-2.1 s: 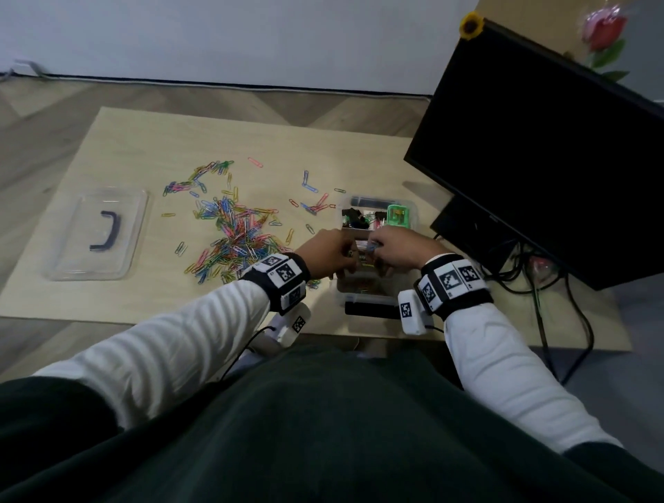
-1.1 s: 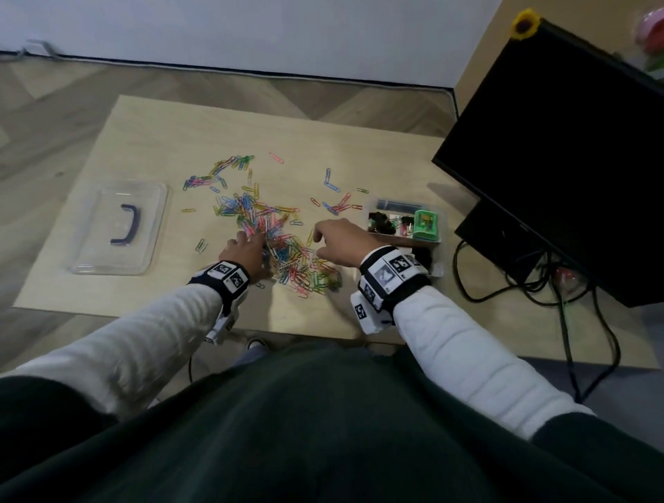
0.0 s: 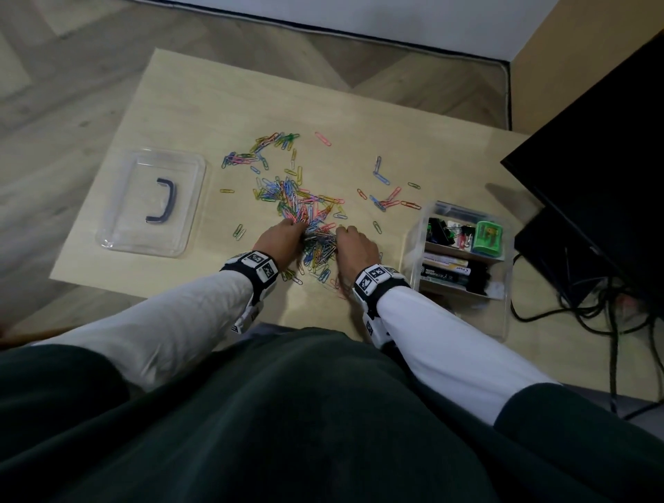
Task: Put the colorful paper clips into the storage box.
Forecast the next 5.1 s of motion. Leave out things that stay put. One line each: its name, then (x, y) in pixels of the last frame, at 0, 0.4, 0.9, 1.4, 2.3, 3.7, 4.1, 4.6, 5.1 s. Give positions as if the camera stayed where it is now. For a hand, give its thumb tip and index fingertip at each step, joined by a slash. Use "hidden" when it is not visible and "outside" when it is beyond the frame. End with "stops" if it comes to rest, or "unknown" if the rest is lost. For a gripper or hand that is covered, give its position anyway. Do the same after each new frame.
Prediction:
pile of colorful paper clips: (309, 228) (310, 228) (326, 247) (326, 247) (326, 247) (326, 247) (326, 247) (326, 247) (309, 232)
bunch of paper clips: hidden (345, 234) (358, 224) (391, 226) (471, 306) (453, 311) (447, 318) hidden hidden
bunch of paper clips: hidden (298, 223) (315, 218) (345, 225) (451, 284) (449, 307) (438, 317) hidden hidden
left hand: (300, 245)/(300, 236) (299, 232)/(295, 230) (312, 227)/(311, 227) (345, 224)/(342, 223) (449, 287)/(449, 286) (448, 301)/(447, 299) (393, 250)/(392, 252) (277, 283)/(253, 243) (289, 282)/(296, 228)
right hand: (350, 252)/(342, 238) (353, 236)/(350, 236) (360, 221)/(360, 221) (392, 215)/(393, 211) (460, 310)/(461, 307) (456, 307)/(442, 304) (450, 285)/(447, 290) (349, 266)/(350, 244) (350, 283)/(356, 238)

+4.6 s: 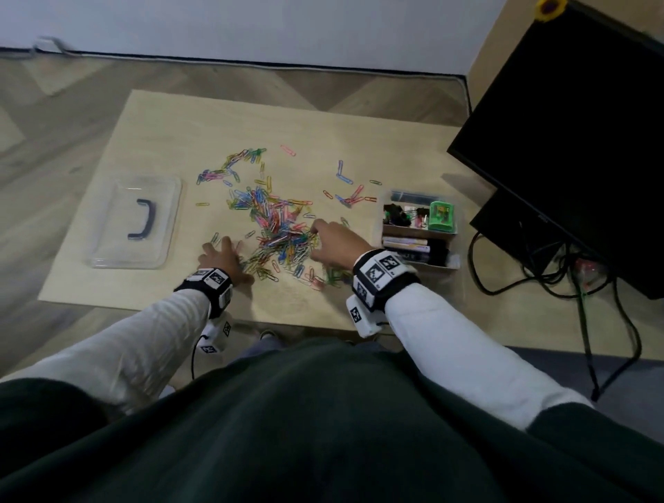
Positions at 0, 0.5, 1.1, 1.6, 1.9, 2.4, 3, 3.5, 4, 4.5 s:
bunch of paper clips: hidden hidden hidden (310, 232) (312, 227) (317, 225) (342, 231) (437, 239) (445, 260) (425, 277)
bunch of paper clips: hidden hidden hidden (274, 231) (274, 229) (264, 231) (314, 234) (407, 258) (407, 287) (396, 286)
left hand: (253, 281)/(228, 247) (264, 280)/(267, 229) (259, 249)/(261, 240) (279, 259)/(270, 232) (271, 241)/(269, 237) (267, 234)/(260, 235) (316, 237)/(310, 237) (407, 266)/(400, 263) (407, 289)/(407, 273) (386, 263)/(385, 252)
right hand: (313, 252)/(314, 233) (322, 275)/(324, 233) (317, 244)/(313, 242) (324, 231)/(316, 231) (324, 229)/(317, 229) (324, 225)/(319, 224) (341, 227)/(341, 222) (437, 234)/(434, 224) (444, 258)/(441, 247) (427, 286)/(424, 282)

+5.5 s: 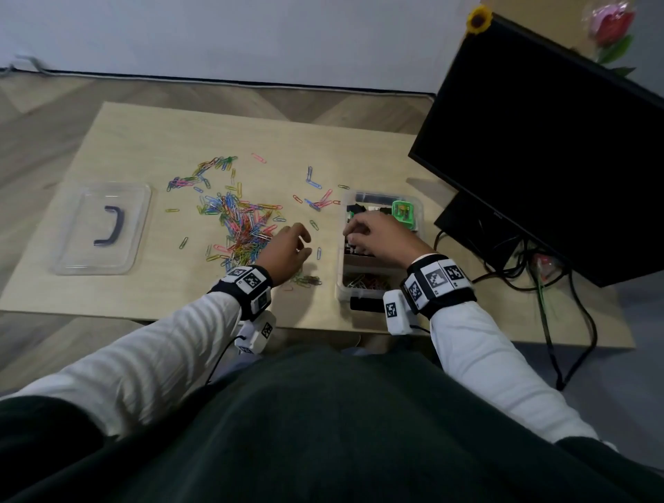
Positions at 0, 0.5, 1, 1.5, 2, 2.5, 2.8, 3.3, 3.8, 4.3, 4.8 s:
bunch of paper clips: hidden hidden hidden hidden (275, 233) (282, 218) (320, 233) (391, 259) (395, 264) (364, 278) hidden
bunch of paper clips: hidden hidden hidden hidden (236, 231) (256, 227) (304, 240) (375, 259) (374, 278) (356, 278) hidden
left hand: (311, 248)/(307, 242) (237, 281)/(208, 233) (244, 275)/(240, 230) (245, 258)/(243, 244) (234, 238)/(236, 237) (254, 231)/(256, 232) (305, 233)/(308, 233) (367, 265)/(367, 265) (371, 267)/(373, 267) (292, 229)/(290, 226) (248, 276)/(226, 222)
right hand: (349, 236)/(345, 236) (291, 264)/(289, 236) (281, 265)/(277, 233) (275, 250)/(265, 232) (288, 237)/(279, 240) (294, 221)/(292, 219) (327, 231)/(328, 227) (397, 263)/(394, 260) (400, 264)/(396, 264) (343, 232)/(342, 230) (270, 250)/(264, 230)

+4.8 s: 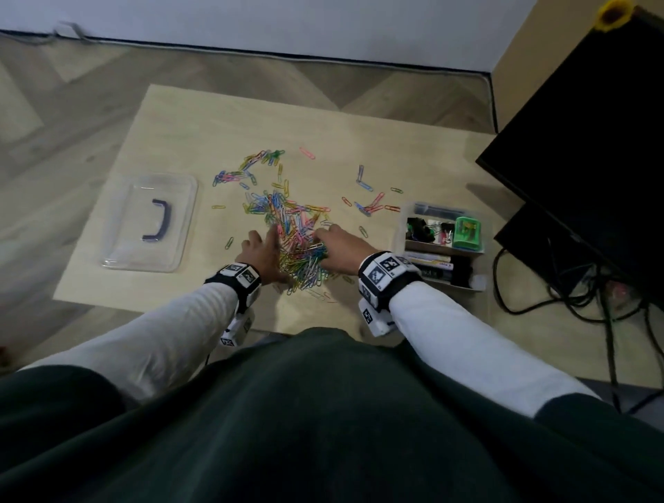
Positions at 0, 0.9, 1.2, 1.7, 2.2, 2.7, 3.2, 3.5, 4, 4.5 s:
pile of colorful paper clips: (296, 241) (288, 229) (287, 233) (291, 235) (298, 244) stops
bunch of paper clips: hidden hidden (310, 238) (322, 240) (327, 235) (348, 221) (426, 253) (455, 277) (457, 296) (443, 312)
bunch of paper clips: hidden hidden (284, 236) (282, 233) (280, 227) (317, 227) (408, 266) (426, 290) (430, 310) (430, 310)
left hand: (295, 285)/(274, 225) (285, 249)/(286, 237) (286, 241)/(285, 236) (287, 239)/(283, 231) (281, 228)/(280, 230) (316, 229)/(316, 230) (410, 271)/(410, 271) (421, 291)/(421, 286) (419, 285)/(420, 282) (423, 289)/(422, 284)
right hand: (322, 263)/(315, 239) (315, 254)/(303, 230) (323, 243)/(316, 241) (331, 239)/(330, 240) (332, 240)/(333, 240) (355, 231)/(352, 227) (432, 265)/(427, 256) (463, 289)/(458, 279) (469, 301)/(460, 294) (461, 293)/(457, 289)

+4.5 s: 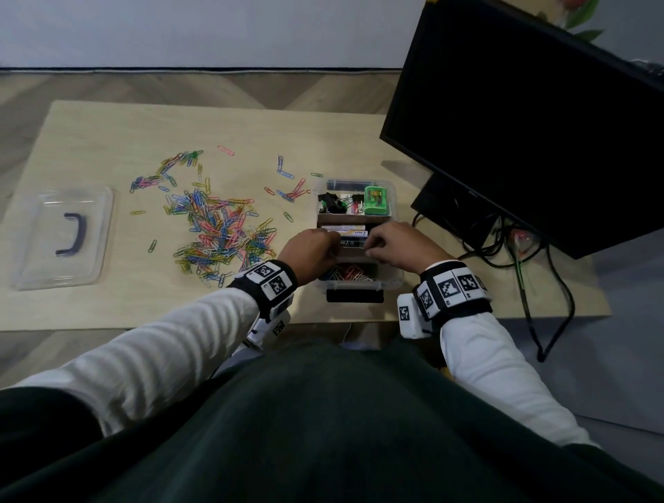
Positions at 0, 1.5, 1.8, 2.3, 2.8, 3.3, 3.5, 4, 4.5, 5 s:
bunch of paper clips: hidden hidden hidden hidden (251, 232) (258, 223) (273, 224) (345, 242) (363, 254) (362, 271)
bunch of paper clips: hidden hidden hidden hidden (200, 237) (223, 232) (242, 225) (331, 241) (343, 261) (344, 273)
left hand: (336, 254)/(336, 251) (199, 283)/(185, 244) (203, 282)/(198, 242) (196, 254)/(197, 252) (200, 239)/(198, 243) (219, 232)/(216, 238) (240, 227)/(237, 232) (330, 245)/(325, 249) (339, 261)/(340, 255) (320, 237)/(320, 217)
right hand: (368, 251)/(366, 249) (250, 262)/(261, 236) (247, 263)/(244, 235) (248, 246)/(243, 241) (256, 231)/(254, 230) (260, 225)/(262, 224) (273, 223)/(275, 220) (350, 248)/(350, 242) (366, 259)/(364, 254) (365, 261)/(365, 257)

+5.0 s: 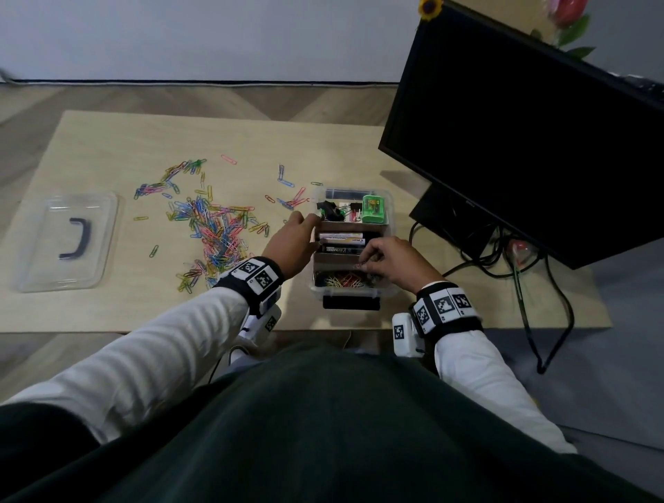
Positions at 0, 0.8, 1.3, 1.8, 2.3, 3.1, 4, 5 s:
bunch of paper clips: hidden hidden hidden hidden hidden (232, 226) (253, 207) (376, 263)
bunch of paper clips: hidden hidden hidden hidden hidden (206, 240) (243, 246) (339, 275)
left hand: (317, 244)/(317, 225) (315, 240)/(315, 225) (228, 256)/(218, 236) (187, 292)/(171, 238) (211, 269)/(207, 221) (205, 241)/(209, 242) (239, 244)/(240, 252) (331, 273)/(335, 271)
right hand: (361, 269)/(362, 264) (325, 261)/(324, 258) (264, 223)/(266, 221) (241, 252)/(240, 225) (235, 250)/(224, 240) (242, 229)/(236, 234) (259, 210)/(253, 202) (378, 263)/(371, 258)

